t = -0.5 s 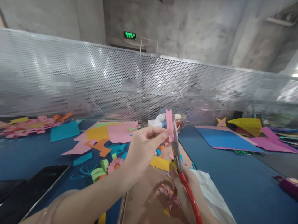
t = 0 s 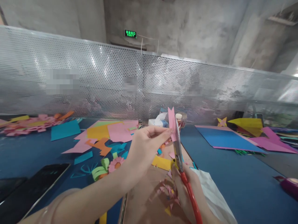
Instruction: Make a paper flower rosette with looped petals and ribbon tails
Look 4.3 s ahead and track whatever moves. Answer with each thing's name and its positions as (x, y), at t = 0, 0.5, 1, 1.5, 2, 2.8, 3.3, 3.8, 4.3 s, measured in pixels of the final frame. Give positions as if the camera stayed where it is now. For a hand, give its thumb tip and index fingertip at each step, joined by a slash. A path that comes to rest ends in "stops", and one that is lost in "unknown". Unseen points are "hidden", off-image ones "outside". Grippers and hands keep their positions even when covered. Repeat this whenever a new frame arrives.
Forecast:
left hand: (172, 131)/(173, 135) (173, 131)/(174, 136) (169, 125)/(166, 139) (167, 127)/(162, 140) (166, 127)/(161, 139) (168, 131)/(163, 142) stops

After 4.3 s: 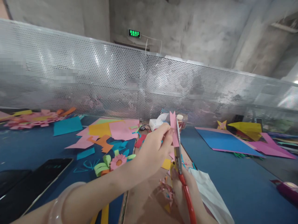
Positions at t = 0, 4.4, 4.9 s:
left hand: (171, 131)/(167, 142) (170, 125)/(169, 127) (170, 125)/(169, 126)
right hand: (168, 168)/(166, 173) (172, 167)/(169, 161) (172, 169)/(169, 162)

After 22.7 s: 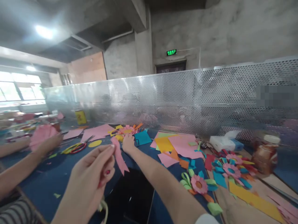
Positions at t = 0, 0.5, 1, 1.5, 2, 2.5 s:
pink notched paper ribbon: (119, 156) (160, 170) (215, 223) outside outside outside
yellow hot glue gun: (121, 138) (123, 148) stops
left hand: (118, 146)/(114, 153) (158, 157)/(157, 163) (215, 204)/(209, 213) (217, 220)/outside outside outside
right hand: (122, 139)/(124, 135) (159, 141)/(157, 142) (216, 193)/(214, 197) (229, 212)/(224, 215) outside outside

